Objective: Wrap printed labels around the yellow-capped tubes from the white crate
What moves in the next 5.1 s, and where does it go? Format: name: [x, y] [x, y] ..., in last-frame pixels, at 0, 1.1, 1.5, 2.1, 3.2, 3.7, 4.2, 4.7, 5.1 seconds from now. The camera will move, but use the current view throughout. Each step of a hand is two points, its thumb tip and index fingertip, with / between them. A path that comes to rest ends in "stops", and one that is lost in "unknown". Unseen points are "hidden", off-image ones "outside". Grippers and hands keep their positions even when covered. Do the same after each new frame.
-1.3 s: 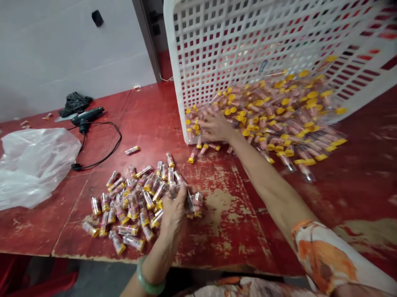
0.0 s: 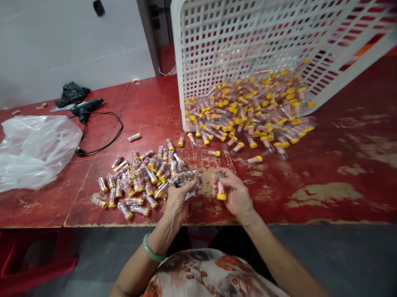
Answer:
stack of printed labels: [185, 181] [214, 193] [228, 198] [206, 189] [209, 202] [206, 200] [203, 206] [200, 206] [200, 210]
yellow-capped tube: [221, 189] [259, 215] [256, 210] [253, 204] [245, 223] [225, 215] [221, 210] [215, 206] [215, 207]
yellow-capped tube: [254, 159] [254, 159] [313, 180] [224, 156] stops
right hand: [218, 177]/[213, 173] [257, 207]/[246, 191] [301, 180]/[312, 178] [245, 190]/[239, 176] [237, 221]/[242, 216] [233, 227]/[232, 214] [233, 225]/[227, 222] [227, 221]/[224, 213] [227, 221]/[222, 220]

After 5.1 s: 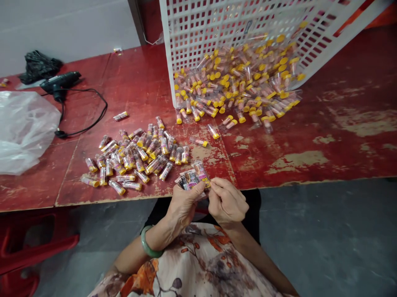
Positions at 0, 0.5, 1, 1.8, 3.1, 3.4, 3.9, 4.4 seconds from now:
stack of printed labels: [189, 179] [185, 179] [150, 181] [159, 190] [178, 184] stops
yellow-capped tube: [200, 143] [200, 143] [199, 145] [191, 187] [203, 198] [203, 194] [200, 192] [200, 196]
left hand: [207, 181]/[199, 172] [199, 180]/[196, 176] [160, 181]/[157, 185] [167, 189]/[167, 186] [190, 179]/[187, 174] [193, 182]/[186, 171] [187, 179]/[183, 172] [185, 175]/[181, 172]
right hand: [212, 186]/[208, 185] [209, 188]/[205, 184] [203, 149]/[198, 148] [180, 194]/[185, 194] [210, 205]/[205, 193] [209, 202]/[208, 191] [202, 201]/[201, 191] [200, 198]/[201, 190]

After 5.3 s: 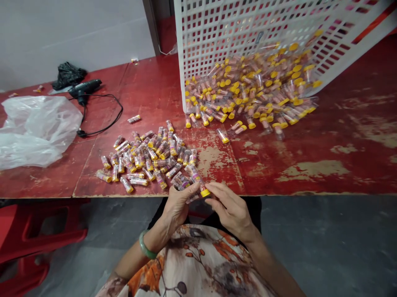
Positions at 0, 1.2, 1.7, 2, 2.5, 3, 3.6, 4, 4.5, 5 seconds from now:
stack of printed labels: [183, 184] [190, 186] [190, 186] [186, 184] [179, 180] [181, 178] [195, 180] [190, 177] [194, 181] [192, 182]
yellow-capped tube: [199, 183] [203, 180] [203, 179] [199, 175] [189, 141] stops
yellow-capped tube: [223, 135] [223, 135] [223, 135] [223, 135] [223, 135] [225, 135] [215, 176] [228, 198] [214, 190] [215, 196]
left hand: [200, 183]/[196, 177] [205, 185]/[201, 180] [206, 186]/[202, 182] [201, 182]/[198, 180] [180, 168]/[186, 170] [191, 173]/[188, 171] [207, 179]/[204, 174] [201, 174]/[195, 167] [204, 175]/[203, 173] [204, 178]/[198, 170]
right hand: [209, 197]/[205, 186] [213, 193]/[210, 187] [213, 193]/[209, 189] [207, 190]/[202, 187] [200, 140]/[197, 141] [221, 140]/[219, 135] [207, 182]/[214, 176] [224, 198]/[225, 189] [222, 199]/[222, 195] [214, 200]/[214, 193]

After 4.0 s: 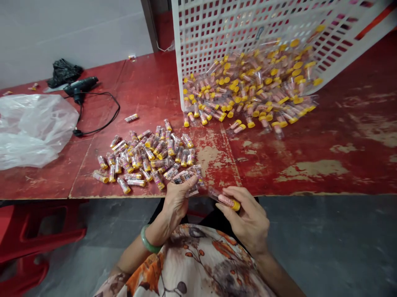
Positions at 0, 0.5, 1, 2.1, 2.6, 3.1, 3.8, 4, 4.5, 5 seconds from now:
stack of printed labels: [188, 179] [192, 183] [190, 184] [191, 188] [190, 189] [183, 185] [168, 178] [175, 176] [189, 177] [185, 179]
yellow-capped tube: [226, 200] [212, 193] [212, 199] [206, 183] [204, 185] [193, 171] hidden hidden hidden hidden
yellow-capped tube: [239, 129] [239, 129] [239, 129] [239, 129] [239, 129] [239, 129] [236, 130] [235, 134] [217, 179] [218, 192]
left hand: [198, 176]/[193, 168] [202, 177]/[201, 174] [202, 181]/[196, 171] [208, 188]/[205, 185] [207, 190]/[204, 185] [187, 173]/[193, 175] [175, 171]/[173, 170] [185, 171]/[182, 170] [203, 177]/[197, 173] [195, 172]/[190, 168]
right hand: [222, 200]/[222, 192] [220, 202]/[220, 198] [212, 203]/[212, 196] [212, 193]/[208, 191] [213, 197]/[207, 190] [206, 179]/[200, 173] [236, 131]/[229, 129] [242, 135]/[239, 136] [207, 185]/[217, 181] [211, 193]/[215, 186]

